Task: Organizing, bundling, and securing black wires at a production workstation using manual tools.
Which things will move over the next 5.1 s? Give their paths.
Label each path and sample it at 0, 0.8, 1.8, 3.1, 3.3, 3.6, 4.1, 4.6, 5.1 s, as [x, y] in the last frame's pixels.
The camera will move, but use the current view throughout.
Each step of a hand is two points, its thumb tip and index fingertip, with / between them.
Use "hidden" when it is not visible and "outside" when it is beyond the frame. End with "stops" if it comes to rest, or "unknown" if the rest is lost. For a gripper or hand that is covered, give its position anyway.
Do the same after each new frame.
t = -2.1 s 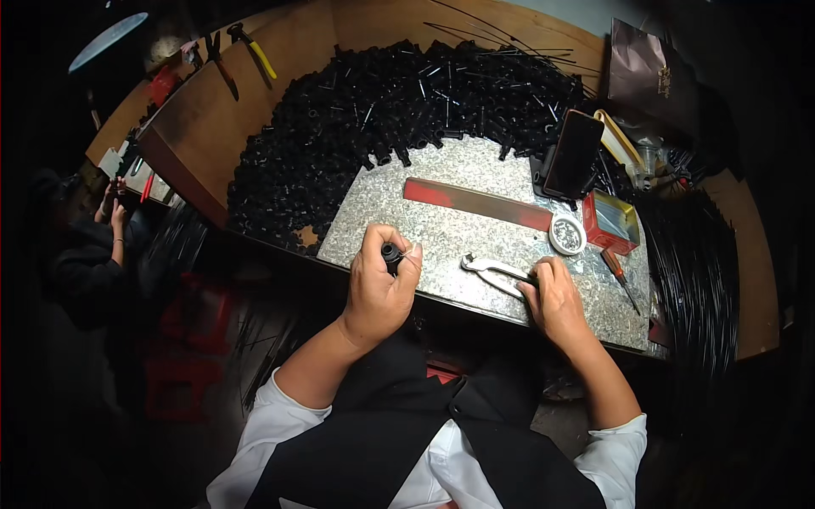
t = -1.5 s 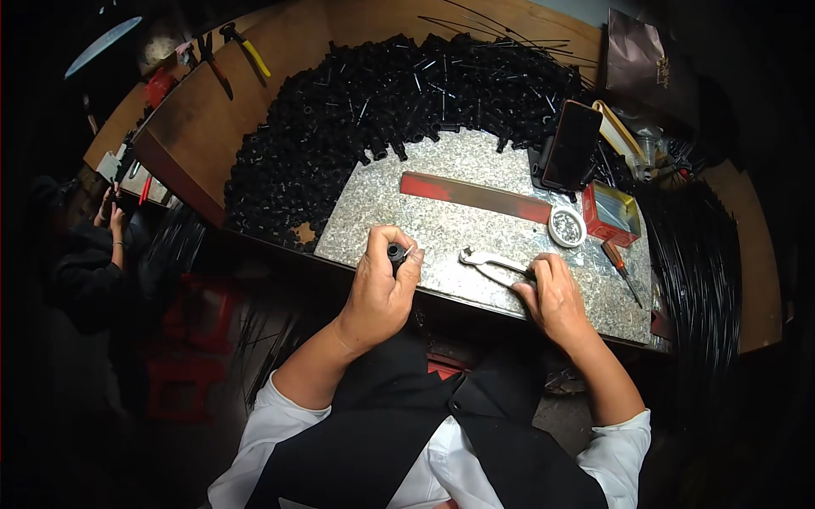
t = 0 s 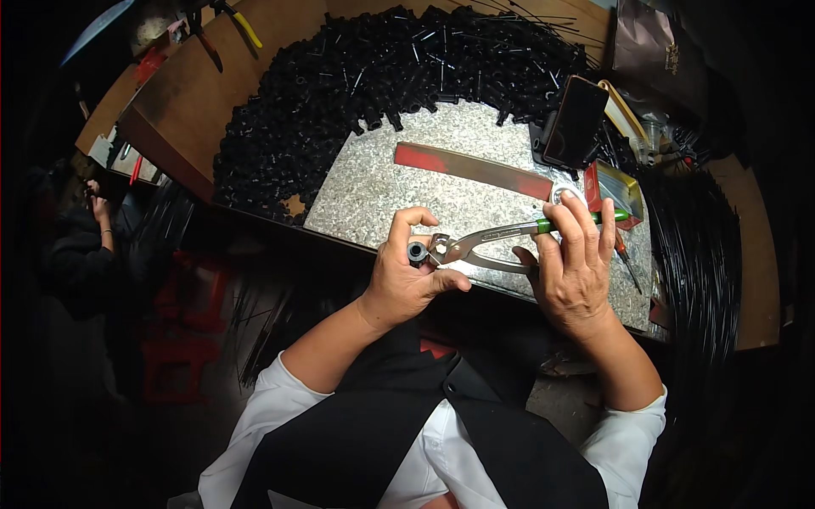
green-handled pincers: [516, 244] [521, 270] [483, 327] [488, 306] [493, 297] [491, 300] [501, 282] [565, 190] [554, 188]
black rib assembly with round hub: [418, 252] [419, 259] [419, 272] [422, 272] [430, 277] [424, 272] [415, 269] [410, 280] [412, 280]
left hand: [470, 285]/[433, 223] [477, 289]/[443, 253] [460, 325]/[445, 267] [462, 330]/[450, 278] [464, 334]/[456, 271] [468, 321]/[449, 266] [462, 303]/[438, 253] [464, 315]/[430, 256] [469, 318]/[432, 254]
right hand: [526, 246]/[542, 234] [534, 266]/[557, 268] [495, 356]/[497, 338] [512, 342]/[508, 306] [533, 316]/[514, 279] [513, 326]/[496, 296] [506, 289]/[520, 283] [577, 205]/[584, 203] [570, 206]/[575, 200]

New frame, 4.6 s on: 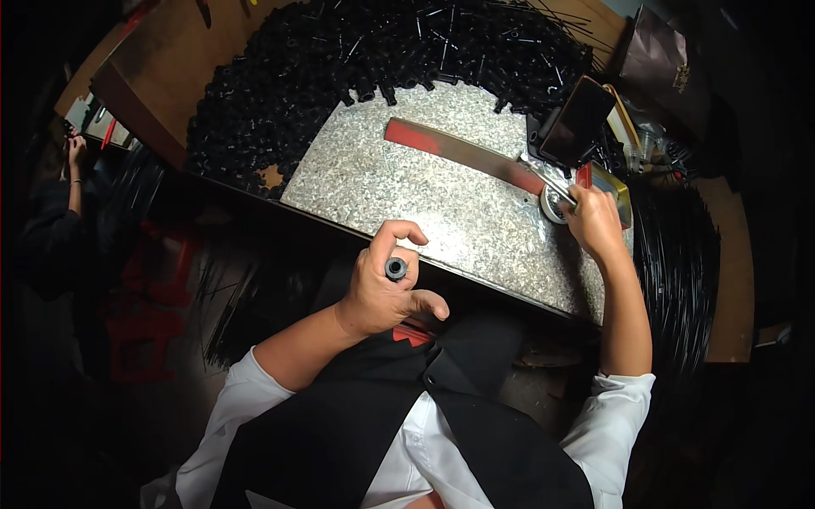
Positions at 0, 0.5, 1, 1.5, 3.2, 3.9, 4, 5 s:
green-handled pincers: [558, 187] [546, 184] [543, 184] [571, 169] [478, 280] [462, 290] [461, 290] [469, 285]
black rib assembly with round hub: [396, 268] [399, 269] [398, 269] [396, 266] [400, 270] [377, 258] [377, 257] [387, 258]
left hand: [453, 310]/[419, 244] [457, 313]/[422, 242] [454, 321]/[420, 239] [453, 311]/[419, 237] [448, 319]/[419, 231] [421, 314]/[405, 234] [425, 312]/[406, 234] [446, 297]/[406, 227]
right hand: [568, 204]/[575, 202] [560, 204]/[565, 198] [558, 205]/[563, 200] [575, 191]/[583, 192] [419, 278]/[417, 269] [486, 313]/[460, 262] [486, 310]/[460, 261] [494, 295]/[468, 251]

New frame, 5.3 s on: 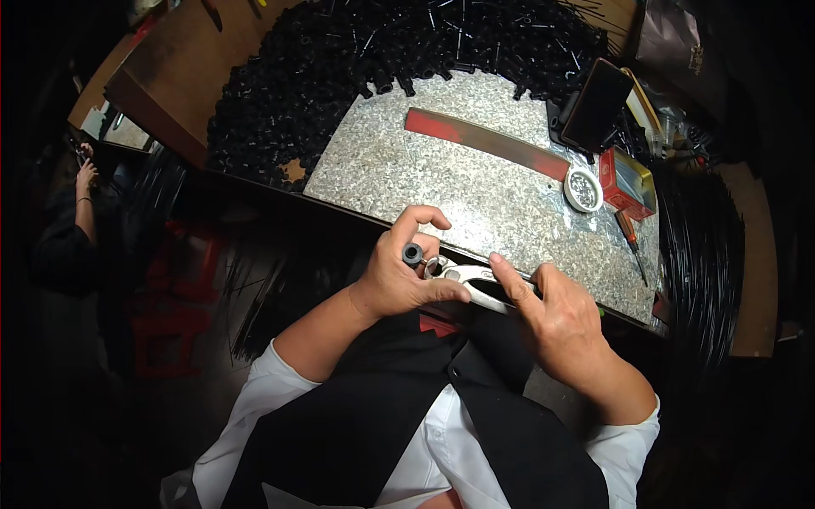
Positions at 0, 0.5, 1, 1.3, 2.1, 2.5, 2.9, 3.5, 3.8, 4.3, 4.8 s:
green-handled pincers: [494, 288] [493, 299] [498, 293] [490, 297] [564, 233] stops
bundle of black wire ribs: hidden hidden hidden hidden hidden hidden [706, 267] [745, 237] [766, 227] [710, 152] [582, 131]
left hand: [467, 303]/[442, 226] [463, 294]/[448, 236] [462, 280]/[448, 233] [452, 277]/[440, 227] unknown
right hand: [529, 303]/[498, 258] [520, 313]/[495, 268] [524, 307]/[497, 261] [516, 308]/[492, 260] [669, 276]/[674, 275] [671, 287]/[681, 287] [700, 276]/[706, 280] [743, 234]/[749, 231] [765, 210]/[756, 229] [704, 140]/[686, 172] [569, 161]/[593, 156]

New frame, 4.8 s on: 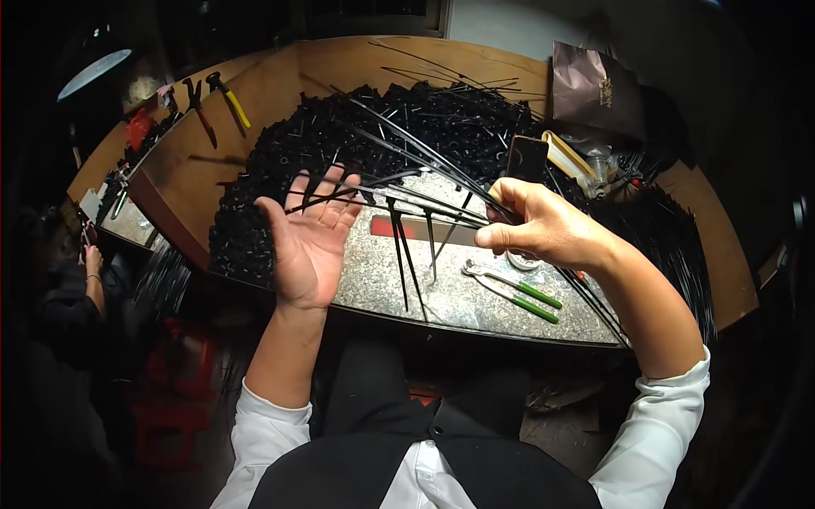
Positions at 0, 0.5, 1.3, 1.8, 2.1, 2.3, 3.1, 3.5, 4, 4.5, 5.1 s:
bundle of black wire ribs: [484, 210] [476, 201] [422, 208] [363, 201] [364, 188] [360, 202] [374, 203] [364, 196] [345, 186] [382, 214] [373, 229]
single black wire rib: hidden hidden hidden hidden hidden hidden [388, 175] [379, 170] [540, 40] [399, 183] [379, 202]
left hand: [260, 199]/[310, 172] [264, 218]/[242, 212] [417, 214]/[408, 183] [309, 162]/[298, 155] [325, 170]/[316, 162] [307, 164]/[300, 155] [400, 201]/[395, 166] [394, 204]/[396, 172] [364, 193]/[368, 185] [409, 213]/[405, 162] [388, 218]/[394, 193]
right hand: [477, 234]/[499, 224] [479, 212]/[486, 201] [434, 210]/[440, 206] [475, 290]/[476, 254] [507, 268]/[519, 261] [521, 297]/[521, 288] [394, 203]/[396, 169] [379, 192]/[382, 181] [522, 27]/[521, 45] [416, 204]/[424, 193] [630, 277]/[633, 277]

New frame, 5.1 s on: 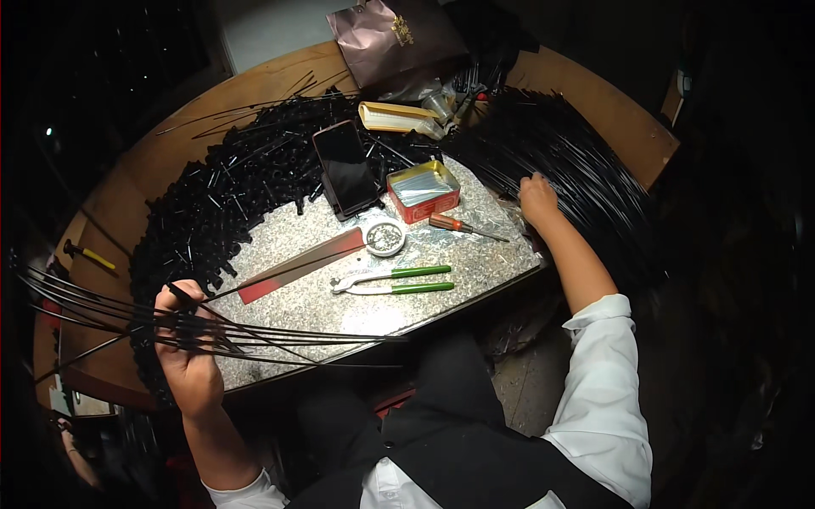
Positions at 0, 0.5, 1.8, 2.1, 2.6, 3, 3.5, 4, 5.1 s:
bundle of black wire ribs: [197, 331] [181, 333] [232, 237] [273, 292] [333, 334] [332, 338] [327, 337] [323, 338] [327, 323]
left hand: [206, 312]/[193, 291] [189, 306]/[169, 289] [238, 224]/[235, 204] [285, 286]/[285, 265] [351, 375]/[325, 320] [361, 377]/[348, 323] [356, 370]/[340, 324] [353, 365]/[326, 312] [359, 369]/[334, 309]
right hand: [521, 190]/[526, 188] [503, 134]/[510, 135] [308, 306]/[306, 305] [370, 365]/[377, 372] [385, 373]/[392, 368] [382, 376]/[389, 369] [381, 376]/[385, 369] [376, 378]/[357, 354] [443, 178]/[441, 175]

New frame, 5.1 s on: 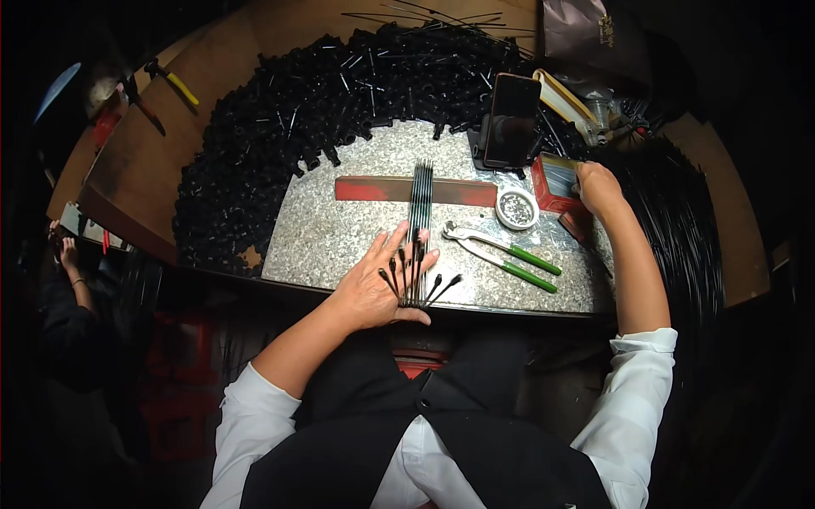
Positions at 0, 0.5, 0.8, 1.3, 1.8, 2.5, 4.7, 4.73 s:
right hand: [583, 183]/[582, 179] [473, 180]/[462, 171] [466, 179]/[450, 169] [463, 178]/[451, 169] [462, 178]/[449, 169] [464, 169]/[462, 167] [449, 172]/[442, 165] [449, 171]/[442, 163]

